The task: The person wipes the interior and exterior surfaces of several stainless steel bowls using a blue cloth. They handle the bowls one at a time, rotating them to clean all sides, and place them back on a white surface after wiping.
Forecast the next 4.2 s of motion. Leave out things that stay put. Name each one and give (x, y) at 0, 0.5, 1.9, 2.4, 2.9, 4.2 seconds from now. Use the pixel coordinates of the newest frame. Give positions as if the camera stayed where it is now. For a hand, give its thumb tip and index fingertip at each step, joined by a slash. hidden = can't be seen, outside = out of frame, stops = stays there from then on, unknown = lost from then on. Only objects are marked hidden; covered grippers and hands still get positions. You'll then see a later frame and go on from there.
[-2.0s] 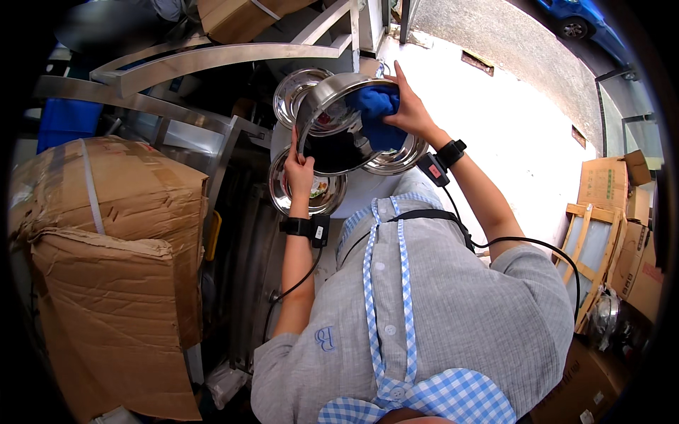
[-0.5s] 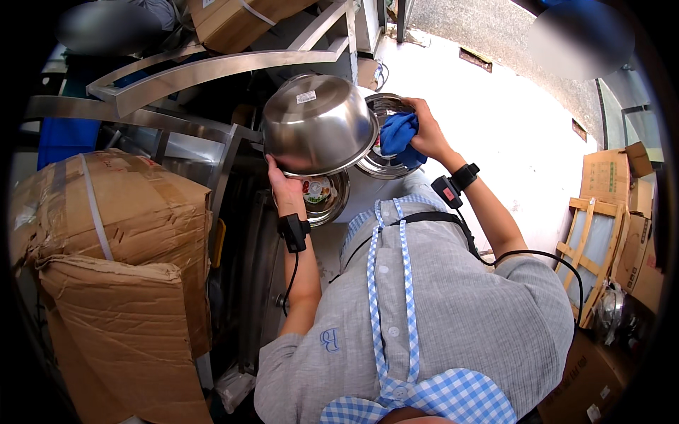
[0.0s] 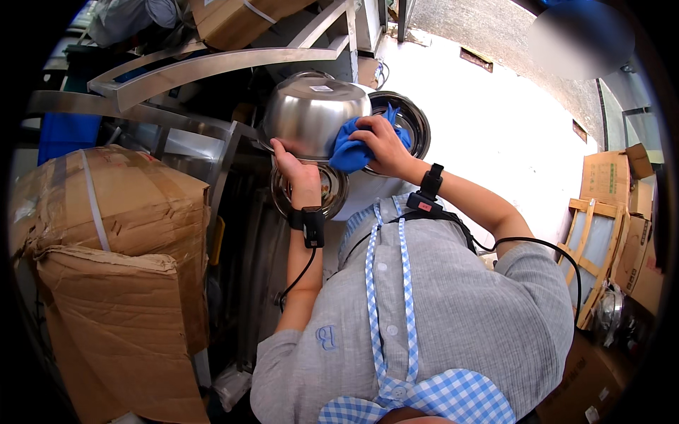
deep stainless steel bowl: (316, 119) (311, 110) (354, 163) (356, 160) (357, 157) (348, 157)
blue cloth: (359, 144) (333, 138) (384, 134) (373, 126) (381, 122) (392, 124)
left hand: (269, 139)/(285, 129) (266, 144)/(292, 123) (309, 152)/(326, 170) (311, 142)/(328, 163) (315, 140)/(331, 161) (302, 137)/(325, 143)
right hand: (365, 153)/(353, 136) (338, 155)/(325, 136) (359, 130)/(343, 126) (353, 140)/(341, 137) (357, 132)/(341, 129) (340, 134)/(333, 126)

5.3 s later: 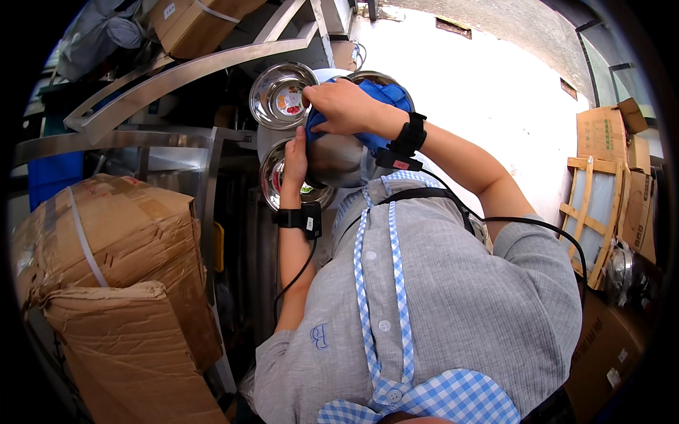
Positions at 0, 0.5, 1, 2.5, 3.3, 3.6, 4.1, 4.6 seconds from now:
deep stainless steel bowl: (337, 144) (340, 141) (343, 139) (343, 143) (335, 141) (337, 135) (329, 156) (318, 146)
blue cloth: (369, 109) (372, 110) (383, 106) (377, 112) (372, 112) (381, 109) (369, 123) (348, 123)
left hand: (297, 126)/(317, 138) (299, 126)/(318, 141) (302, 122)/(321, 141) (304, 123)/(324, 137) (292, 134)/(312, 149) (291, 143)/(312, 154) (303, 124)/(320, 138) (289, 141)/(304, 145)
right hand: (318, 129)/(313, 108) (319, 119)/(320, 98) (328, 101)/(332, 87) (325, 122)/(322, 109) (317, 110)/(315, 97) (336, 83)/(341, 76) (326, 123)/(326, 111) (304, 127)/(302, 110)

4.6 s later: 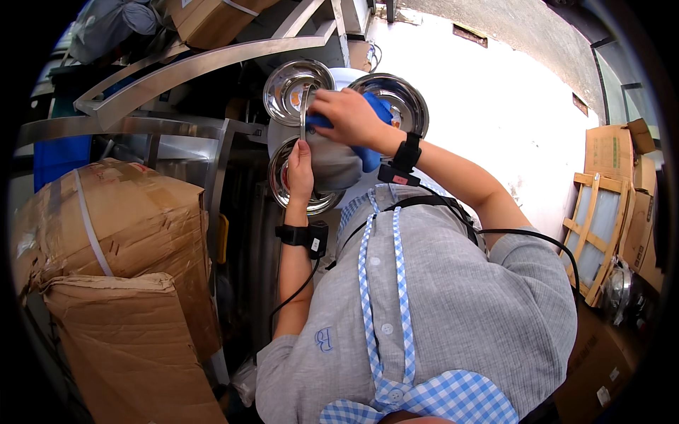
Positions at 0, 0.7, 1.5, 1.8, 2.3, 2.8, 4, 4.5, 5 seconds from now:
deep stainless steel bowl: (331, 146) (332, 129) (319, 123) (307, 117) (292, 117) (306, 117) (304, 119) (329, 141) (297, 110)
blue cloth: (363, 125) (370, 122) (397, 127) (389, 115) (359, 112) (371, 113) (382, 122) (374, 74) (388, 136)
left hand: (303, 140)/(317, 144) (303, 140)/(311, 147) (247, 160)/(265, 143) (242, 158)/(257, 138) (237, 160)/(254, 138) (250, 150)/(267, 132) (243, 160)/(255, 140) (250, 176)/(261, 153) (233, 161)/(248, 138)
right hand: (319, 126)/(317, 109) (317, 123)/(316, 107) (353, 61)/(355, 60) (361, 59)/(362, 57) (310, 149)/(305, 132) (314, 140)/(314, 123) (349, 77)/(355, 64) (336, 62)/(334, 50) (372, 80)/(370, 78)

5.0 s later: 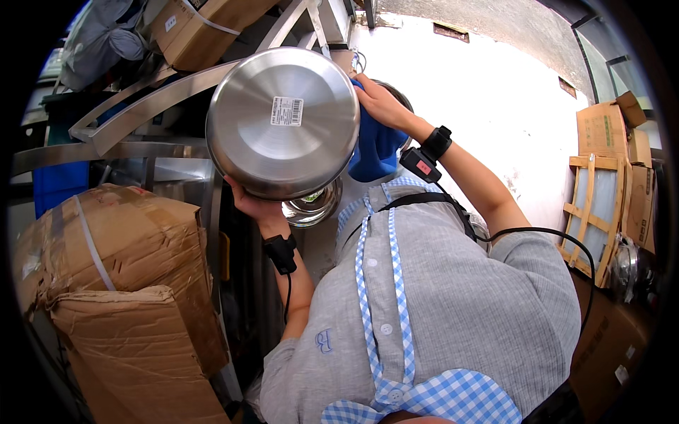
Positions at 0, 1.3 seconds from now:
deep stainless steel bowl: (283, 124) (385, 122)
blue cloth: (373, 140) (457, 169)
left hand: (226, 179)/(238, 155) (388, 137)/(382, 131)
right hand: (352, 87)/(350, 85) (453, 142)/(456, 141)

